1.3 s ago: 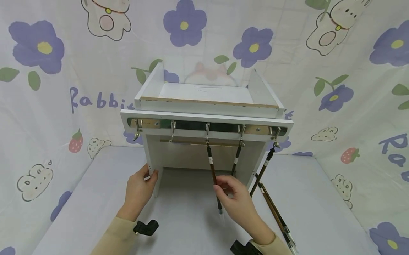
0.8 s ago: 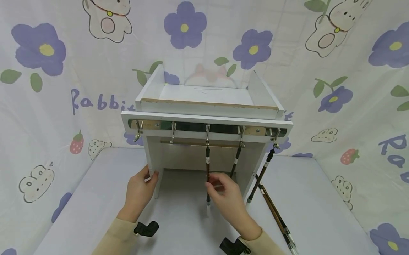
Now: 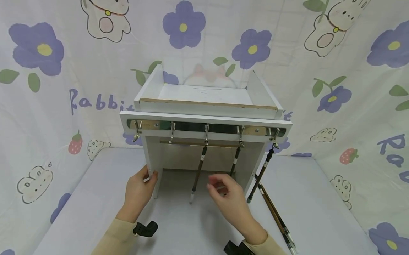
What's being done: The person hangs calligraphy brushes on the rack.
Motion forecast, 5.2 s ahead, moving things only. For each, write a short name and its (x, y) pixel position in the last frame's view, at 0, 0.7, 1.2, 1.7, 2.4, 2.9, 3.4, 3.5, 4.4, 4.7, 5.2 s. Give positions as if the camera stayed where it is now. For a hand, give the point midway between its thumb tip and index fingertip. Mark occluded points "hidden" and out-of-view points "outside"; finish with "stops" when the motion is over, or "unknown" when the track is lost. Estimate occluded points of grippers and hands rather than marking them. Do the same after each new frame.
dark calligraphy brush with gold lettering: (276, 213) (276, 213) (276, 213) (276, 213) (276, 213) (276, 213) (274, 210) (274, 210) (273, 206) (275, 195) (283, 188)
right hand: (211, 178) (231, 187) (248, 189) (259, 189) (270, 193) (271, 196) (270, 197) (270, 197) (269, 197) (273, 192) (279, 182)

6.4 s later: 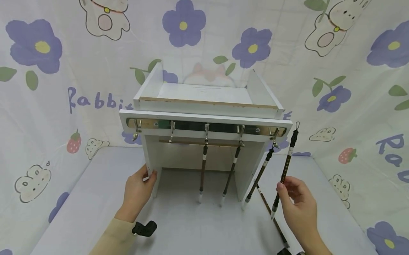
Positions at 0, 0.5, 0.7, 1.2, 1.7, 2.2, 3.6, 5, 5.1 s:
dark calligraphy brush with gold lettering: (284, 174) (270, 176) (263, 178) (240, 180) (222, 179) (210, 181) (199, 176) (177, 179) (177, 179)
right hand: (276, 177) (265, 181) (260, 183) (243, 182) (229, 184) (218, 185) (208, 183) (183, 181) (182, 181)

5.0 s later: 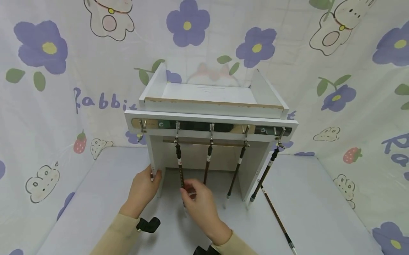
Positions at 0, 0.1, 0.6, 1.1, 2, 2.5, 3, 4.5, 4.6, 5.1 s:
right hand: (187, 181) (186, 181) (185, 180) (191, 188) (239, 202) (263, 199) (272, 198) (273, 204) stops

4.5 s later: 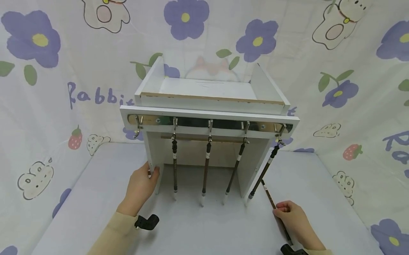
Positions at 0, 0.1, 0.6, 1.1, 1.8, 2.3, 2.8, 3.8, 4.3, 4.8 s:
reddish-brown calligraphy brush: (276, 211) (276, 211) (278, 210) (297, 206) (292, 194) (292, 179) (284, 174) (243, 173) (229, 175) (214, 176)
right hand: (272, 201) (272, 202) (275, 201) (288, 189) (287, 182) (289, 174) (281, 173) (243, 174) (229, 176) (217, 177)

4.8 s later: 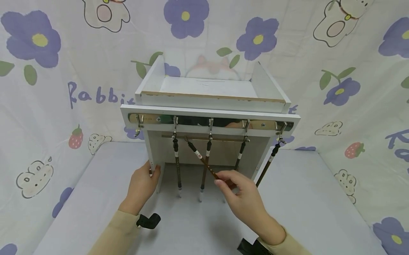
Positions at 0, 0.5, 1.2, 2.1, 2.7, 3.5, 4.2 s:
reddish-brown calligraphy brush: (214, 174) (198, 171) (171, 168) (166, 168) (169, 160) (169, 162) (170, 163)
right hand: (218, 176) (203, 173) (183, 172) (177, 171) (179, 167) (179, 166) (182, 166)

